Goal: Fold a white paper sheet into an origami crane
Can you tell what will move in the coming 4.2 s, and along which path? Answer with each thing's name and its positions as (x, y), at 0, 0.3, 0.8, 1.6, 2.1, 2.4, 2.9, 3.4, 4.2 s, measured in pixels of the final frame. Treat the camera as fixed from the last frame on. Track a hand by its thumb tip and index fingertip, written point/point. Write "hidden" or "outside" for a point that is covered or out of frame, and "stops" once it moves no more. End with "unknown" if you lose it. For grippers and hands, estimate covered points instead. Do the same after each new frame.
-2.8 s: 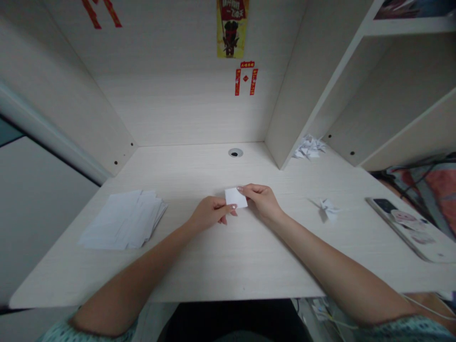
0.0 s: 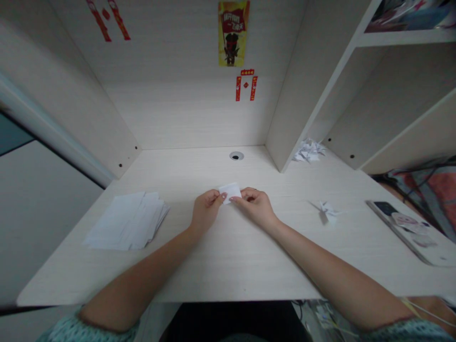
left hand: (227, 195)/(220, 206) (226, 194)/(221, 205) (222, 191)/(218, 204) (218, 186)/(224, 189) (215, 186)/(220, 183) (217, 186)/(220, 182) (205, 178)/(210, 174) (221, 188)/(221, 195) (228, 195)/(218, 177)
right hand: (232, 199)/(237, 203) (236, 194)/(236, 200) (237, 195)/(237, 201) (234, 196)/(233, 203) (230, 200)/(232, 208) (227, 204)/(231, 212) (235, 195)/(235, 202) (237, 194)/(236, 195) (234, 198)/(235, 189)

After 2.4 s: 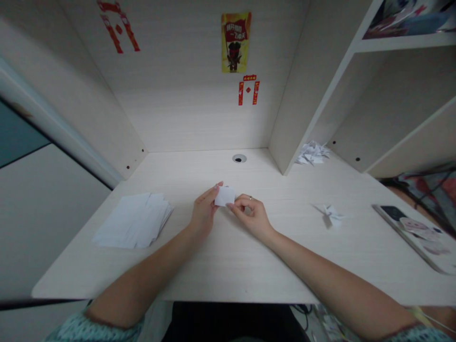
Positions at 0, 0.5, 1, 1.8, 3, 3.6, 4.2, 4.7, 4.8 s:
folded white paper square: (225, 196) (233, 189) (228, 188) (232, 192) (232, 192) (237, 193) stops
left hand: (219, 188)/(223, 184) (208, 180)/(213, 176) (223, 189)/(224, 197) (230, 196)/(221, 179) (225, 194)/(226, 191) (231, 199)/(230, 192) stops
right hand: (229, 205)/(233, 214) (237, 197)/(237, 204) (239, 196)/(238, 197) (236, 199)/(237, 191) (239, 198)/(235, 193) (239, 197)/(239, 198) stops

